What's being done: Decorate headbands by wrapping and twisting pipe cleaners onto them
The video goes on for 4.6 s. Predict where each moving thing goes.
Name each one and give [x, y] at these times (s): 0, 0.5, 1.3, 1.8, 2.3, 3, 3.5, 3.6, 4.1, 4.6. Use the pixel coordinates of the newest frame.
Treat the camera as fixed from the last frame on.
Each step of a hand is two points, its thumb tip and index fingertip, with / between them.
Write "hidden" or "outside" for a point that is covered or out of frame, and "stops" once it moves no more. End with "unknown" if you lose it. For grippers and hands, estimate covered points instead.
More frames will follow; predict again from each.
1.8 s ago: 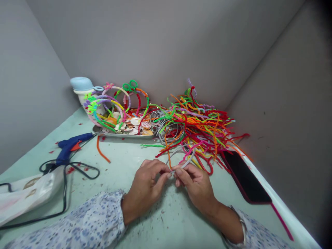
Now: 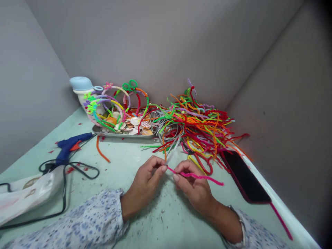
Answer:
thin gray headband: [171, 156] [179, 165] [180, 166] [180, 167] [183, 167] [180, 168] [177, 169] stops
hot pink pipe cleaner: [194, 176] [197, 192] [200, 192] [185, 199] [195, 197] [182, 161] [167, 152] [168, 152] stops
left hand: [165, 166]/[166, 169] [170, 172]/[170, 178] [173, 171]/[174, 180] [175, 174]/[176, 184] [171, 176]/[169, 176] [168, 172]/[167, 174] [168, 172]/[165, 176] [168, 172]/[165, 176] [169, 170]/[165, 175] [168, 168]/[164, 175]
right hand: [175, 174]/[176, 173] [178, 166]/[175, 168] [180, 166]/[177, 173] [179, 169]/[176, 175] [180, 168]/[180, 171] [177, 169]/[178, 171] stops

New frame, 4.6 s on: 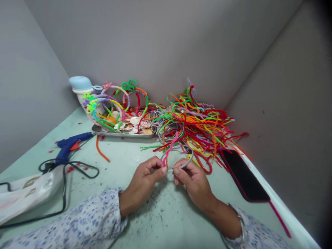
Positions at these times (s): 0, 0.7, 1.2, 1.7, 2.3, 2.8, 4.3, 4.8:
hot pink pipe cleaner: [169, 149] [168, 148] [168, 150] [168, 149] [170, 150] [171, 154] [163, 167] [176, 174]
left hand: [167, 168]/[164, 174] [166, 166]/[163, 176] [165, 165]/[165, 174] [167, 170]/[167, 168] [168, 170]/[168, 166] [168, 170]/[169, 166] [167, 167]/[169, 167] [165, 166]/[167, 170]
right hand: [175, 169]/[174, 171] [175, 169]/[175, 173] [178, 164]/[178, 169] [177, 164]/[177, 168] [178, 166]/[177, 170] [178, 167]/[178, 169] [176, 167]/[175, 169] [186, 160]/[180, 163]

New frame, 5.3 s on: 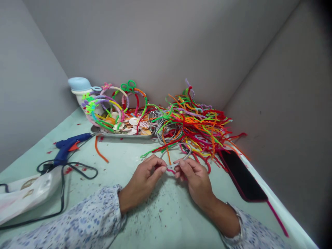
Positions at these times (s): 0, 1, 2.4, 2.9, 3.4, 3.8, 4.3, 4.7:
hot pink pipe cleaner: [171, 171] [181, 190] [182, 190] [181, 177] [174, 163] [170, 154] stops
left hand: [165, 167]/[166, 171] [166, 168]/[167, 177] [164, 172]/[167, 173] [164, 170]/[165, 171] [165, 170]/[163, 172] [168, 171]/[163, 174] [167, 169]/[164, 174] [167, 171]/[163, 177]

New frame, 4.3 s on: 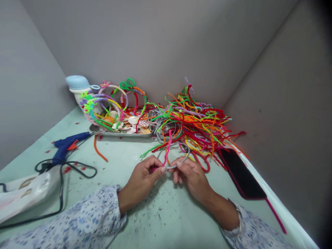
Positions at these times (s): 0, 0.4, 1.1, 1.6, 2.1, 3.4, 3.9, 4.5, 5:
thin gray headband: [172, 167] [172, 169] [172, 172] [173, 167] [173, 166] [175, 161] [179, 158] [176, 166] [177, 165]
hot pink pipe cleaner: [168, 150] [168, 152] [169, 159] [171, 157] [170, 157] [170, 163] [176, 182] [178, 193] [181, 191]
left hand: [166, 167]/[164, 172] [167, 169]/[162, 175] [165, 169]/[160, 177] [164, 163]/[165, 169] [165, 169]/[167, 167] [164, 166]/[166, 165] [165, 170]/[166, 172] [168, 174]/[167, 177] [169, 170]/[169, 178]
right hand: [177, 161]/[170, 167] [176, 163]/[170, 168] [175, 168]/[169, 173] [178, 161]/[172, 166] [179, 160]/[173, 165] [184, 156]/[182, 165] [182, 156]/[180, 162] [181, 157]/[177, 162] [181, 156]/[177, 162]

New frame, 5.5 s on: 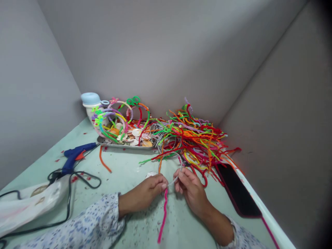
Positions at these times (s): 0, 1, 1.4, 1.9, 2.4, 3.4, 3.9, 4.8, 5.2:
thin gray headband: [175, 180] [178, 176] [179, 169] [173, 177] [173, 179] stops
hot pink pipe cleaner: [165, 210] [171, 199] [166, 191] [170, 193] [172, 187] [172, 177] [174, 173] [173, 171] [173, 171]
left hand: [168, 185]/[166, 193] [168, 182]/[171, 184] [167, 178]/[166, 176] [165, 179]/[164, 174] [163, 180]/[163, 174] [166, 180]/[165, 181] [166, 181]/[166, 182] [166, 183]/[167, 185] [167, 184]/[167, 184]
right hand: [179, 172]/[175, 178] [183, 168]/[180, 174] [179, 173]/[177, 179] [173, 184]/[167, 176] [174, 181]/[171, 178] [173, 182]/[171, 181] [174, 179]/[172, 183] [172, 176]/[173, 186] [172, 178]/[169, 186]

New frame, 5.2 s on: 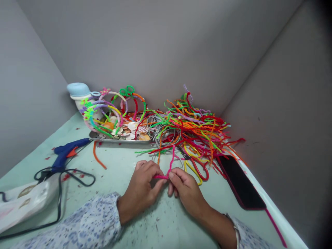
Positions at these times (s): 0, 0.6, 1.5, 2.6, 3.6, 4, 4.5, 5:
thin gray headband: [171, 176] [169, 176] [169, 177] [169, 177] [171, 178] [169, 177] [167, 167] [171, 167]
hot pink pipe cleaner: [171, 165] [165, 164] [166, 165] [164, 170] [163, 177] [163, 177] [163, 178] [169, 176]
left hand: [165, 180]/[165, 180] [162, 177]/[163, 180] [162, 178]/[164, 181] [162, 181]/[167, 182] [161, 180]/[165, 180] [161, 179]/[167, 178] [156, 169]/[158, 173] [157, 167]/[159, 168]
right hand: [170, 173]/[168, 181] [172, 180]/[166, 177] [171, 180]/[167, 176] [173, 180]/[167, 179] [173, 182]/[168, 175] [175, 180]/[169, 175] [178, 186]/[180, 179] [172, 183]/[170, 172]

